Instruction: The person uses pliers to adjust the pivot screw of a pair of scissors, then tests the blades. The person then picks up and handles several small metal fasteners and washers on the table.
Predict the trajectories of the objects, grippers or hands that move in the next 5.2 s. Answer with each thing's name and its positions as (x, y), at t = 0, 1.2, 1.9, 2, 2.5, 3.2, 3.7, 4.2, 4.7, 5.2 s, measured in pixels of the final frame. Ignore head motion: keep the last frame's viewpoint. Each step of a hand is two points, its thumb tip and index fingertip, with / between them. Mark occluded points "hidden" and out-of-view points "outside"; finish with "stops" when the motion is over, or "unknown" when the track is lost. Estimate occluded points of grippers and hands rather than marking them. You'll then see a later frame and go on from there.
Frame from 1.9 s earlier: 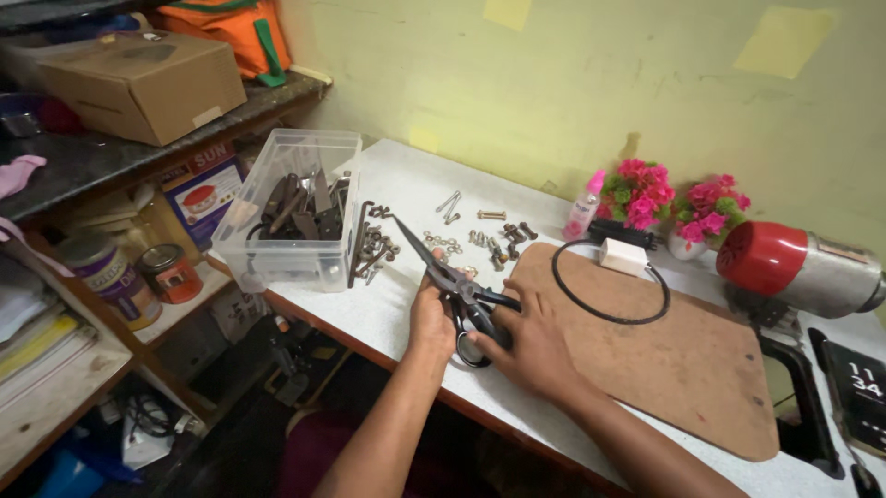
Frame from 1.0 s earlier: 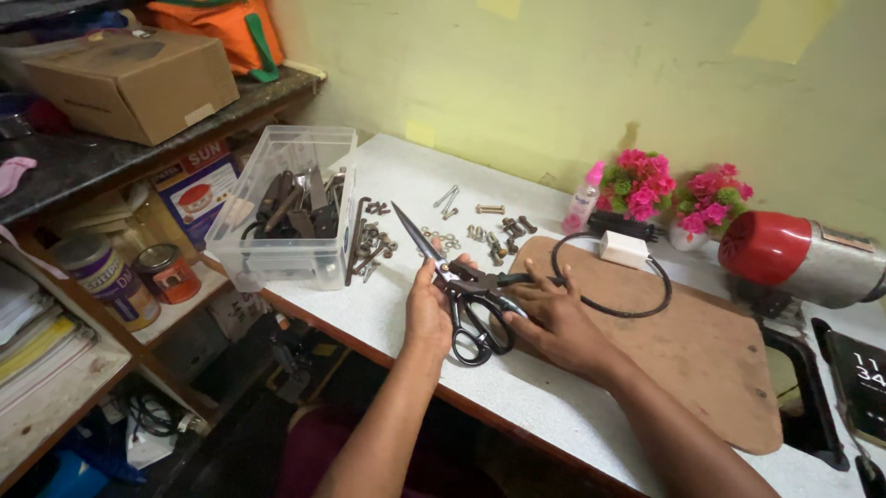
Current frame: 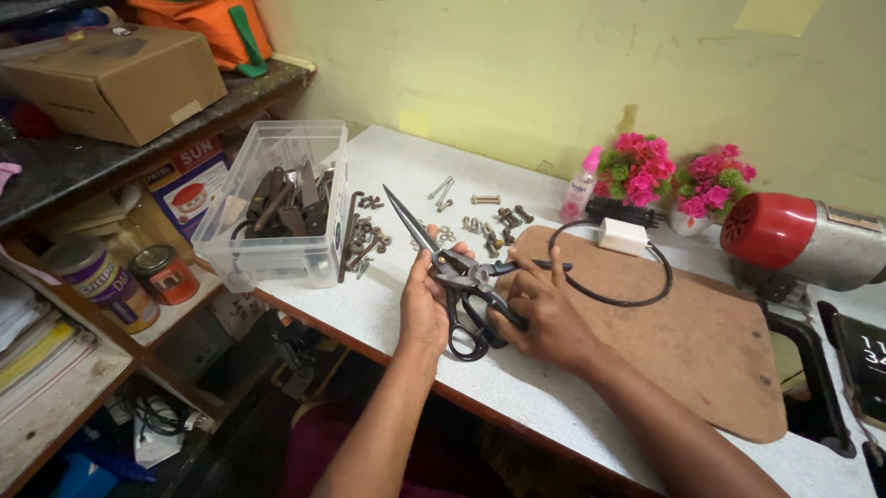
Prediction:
black-handled scissors: (444, 271) (444, 274) (448, 272) (450, 271) (456, 256) (444, 273) (443, 265) (432, 262) stops
dark combination pliers: (485, 281) (489, 282) (494, 283) (496, 281) (520, 266) (524, 248) (512, 236) (479, 270) (480, 267) (475, 256)
left hand: (423, 251)/(435, 227) (422, 250)/(436, 228) (426, 253)/(437, 229) (428, 251)/(441, 226) (442, 225)/(464, 214) (422, 249)/(439, 239) (419, 241)/(434, 224) (408, 242)/(418, 214) stops
right hand: (494, 317)/(514, 320) (494, 317)/(509, 299) (498, 318)/(518, 307) (503, 319)/(518, 301) (524, 296)/(529, 280) (548, 281)/(528, 260) (534, 288)/(524, 263) (530, 317)/(516, 289) (529, 306)/(519, 285) (531, 291)/(511, 270)

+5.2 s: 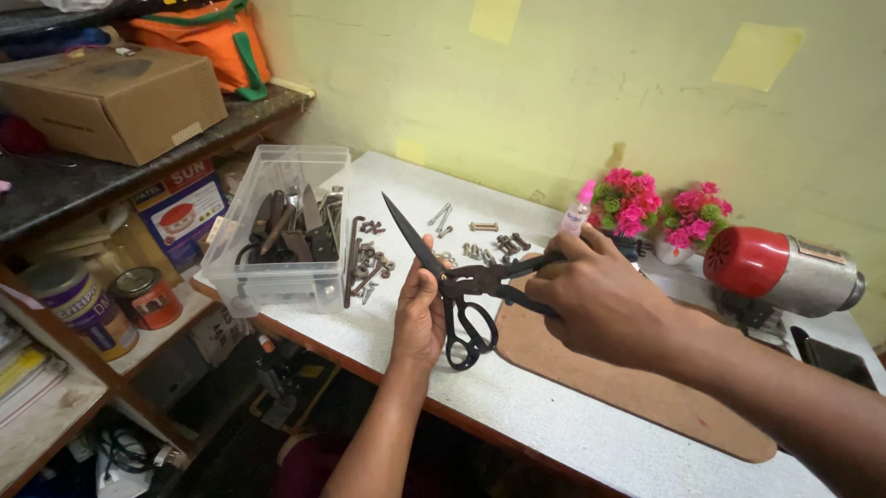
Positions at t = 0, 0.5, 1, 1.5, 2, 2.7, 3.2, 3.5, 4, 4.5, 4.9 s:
black-handled scissors: (444, 284) (445, 283) (444, 281) (443, 280) (441, 287) (459, 298) (453, 291) (458, 293) (455, 291) (457, 292) (434, 293)
dark combination pliers: (504, 282) (497, 285) (499, 280) (500, 268) (565, 327) (575, 322) (589, 332) stops
left hand: (425, 268)/(430, 241) (424, 268)/(428, 241) (427, 265)/(431, 241) (424, 265)/(431, 241) (416, 264)/(421, 243) (442, 274)/(450, 262) (442, 270)/(449, 260) (442, 270)/(448, 260) (446, 270)/(452, 262) (443, 269)/(452, 263) (407, 271)/(409, 261)
right hand: (553, 317)/(533, 297) (546, 326)/(518, 304) (548, 306)/(527, 288) (544, 264)/(526, 245) (562, 364)/(579, 351) (550, 335)/(569, 316) (454, 276)/(462, 289) (457, 274)/(468, 292) (456, 279)/(461, 280) (456, 286)/(462, 277) (466, 326)/(472, 298)

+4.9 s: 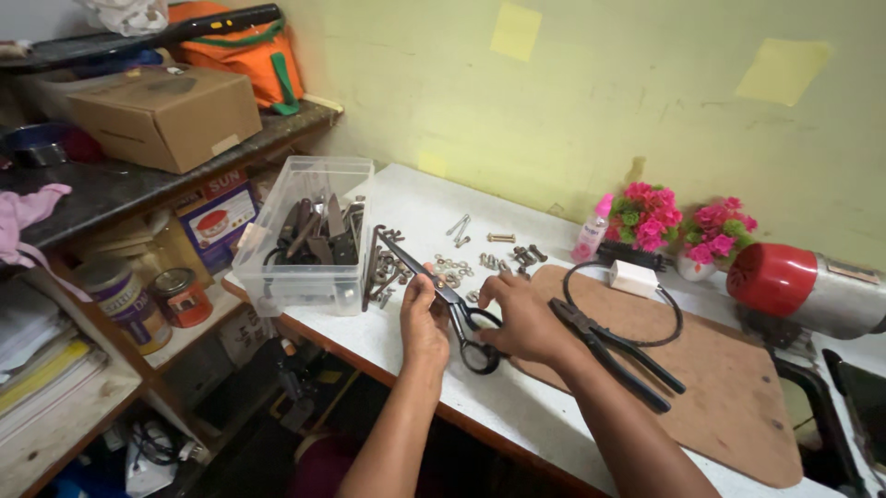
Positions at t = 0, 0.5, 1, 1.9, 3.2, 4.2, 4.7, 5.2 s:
black-handled scissors: (448, 297) (451, 299) (480, 296) (478, 295) (484, 293) (466, 329) (487, 272) (439, 264)
left hand: (424, 276)/(426, 267) (430, 276)/(430, 272) (459, 279)/(466, 261) (458, 279)/(466, 257) (437, 273)/(444, 265) (420, 271)/(432, 276) (519, 323)/(509, 299) (474, 318)/(441, 267)
right hand: (479, 330)/(485, 303) (480, 353)/(466, 315) (504, 327)/(477, 328) (473, 355)/(491, 339) (516, 341)/(524, 296) (497, 384)/(474, 331) (502, 329)/(496, 304) (473, 349)/(483, 304)

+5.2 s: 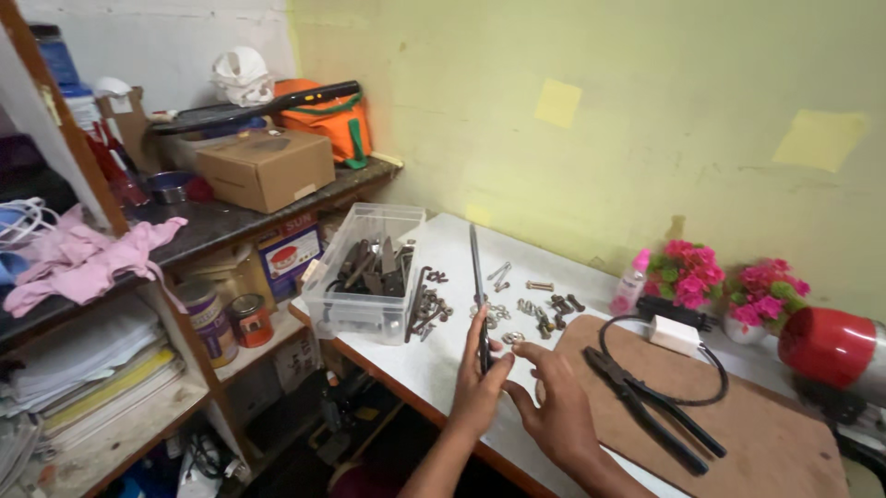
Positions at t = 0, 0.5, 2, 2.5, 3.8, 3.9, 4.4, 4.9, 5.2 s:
black-handled scissors: (480, 304) (375, 236) (395, 265) stops
dark combination pliers: (638, 396) (638, 396) (637, 393) (649, 405) (566, 329) (536, 320) (384, 239) (375, 251) (377, 250)
left hand: (510, 355)/(482, 307) (413, 258)/(387, 237) (631, 436)/(653, 402) (627, 403)/(612, 370) (555, 349)/(561, 344) (513, 340)/(530, 344) (390, 252)/(373, 227) (383, 258)/(358, 247) (376, 264)/(363, 257)
right hand: (507, 385)/(518, 343) (500, 393)/(509, 336) (659, 343)/(644, 338) (645, 395)/(640, 376) (567, 342)/(582, 314) (549, 335)/(555, 300) (404, 334)/(403, 287) (411, 327)/(404, 281) (412, 330)/(407, 280)

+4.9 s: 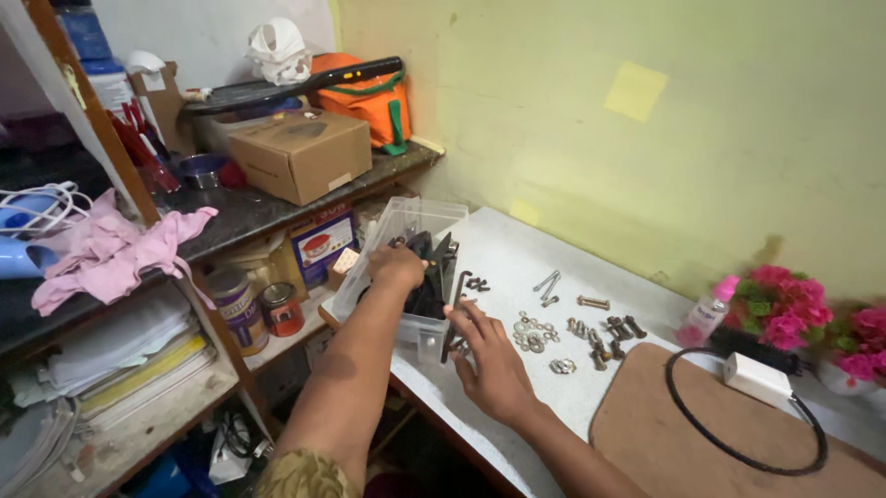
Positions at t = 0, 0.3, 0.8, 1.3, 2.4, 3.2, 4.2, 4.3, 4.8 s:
left hand: (424, 263)/(398, 248) (416, 269)/(403, 259) (519, 306)/(521, 288) (587, 371)/(590, 357) (614, 319)/(617, 307) (607, 307)/(607, 300) (607, 307)/(602, 300) (610, 306)/(600, 303) (598, 303)/(596, 298)
right hand: (454, 357)/(449, 306) (455, 359)/(452, 304) (507, 329)/(515, 289) (659, 314)/(657, 308) (642, 328)/(645, 326) (622, 311)/(628, 302) (626, 305)/(635, 305) stops

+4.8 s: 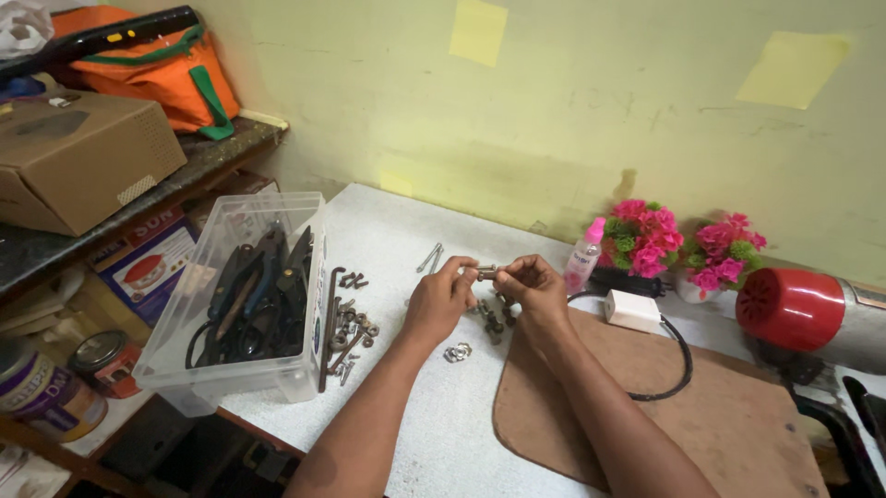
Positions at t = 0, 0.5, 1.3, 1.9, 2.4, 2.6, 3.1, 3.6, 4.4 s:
small metal bolt: (487, 273) (486, 274) (472, 280) (465, 322) (463, 302) (504, 287) (522, 287) hidden hidden
small metal bolt with nut: hidden hidden hidden hidden hidden hidden hidden (506, 285) (491, 268)
left hand: (474, 279)/(472, 273) (478, 269)/(475, 292) (466, 298)/(469, 290) (278, 356)/(286, 337) (292, 322)/(289, 323) (303, 299)/(302, 286) (455, 279)/(455, 278) (464, 290)/(470, 283) (480, 291)/(482, 261)
right hand: (501, 275)/(513, 270) (497, 280)/(507, 274) (479, 287)/(488, 278) (437, 324)/(446, 320) (464, 298)/(471, 298) (504, 276)/(509, 276) (518, 285)/(522, 280) (526, 293)/(513, 281) (512, 270)/(513, 260)

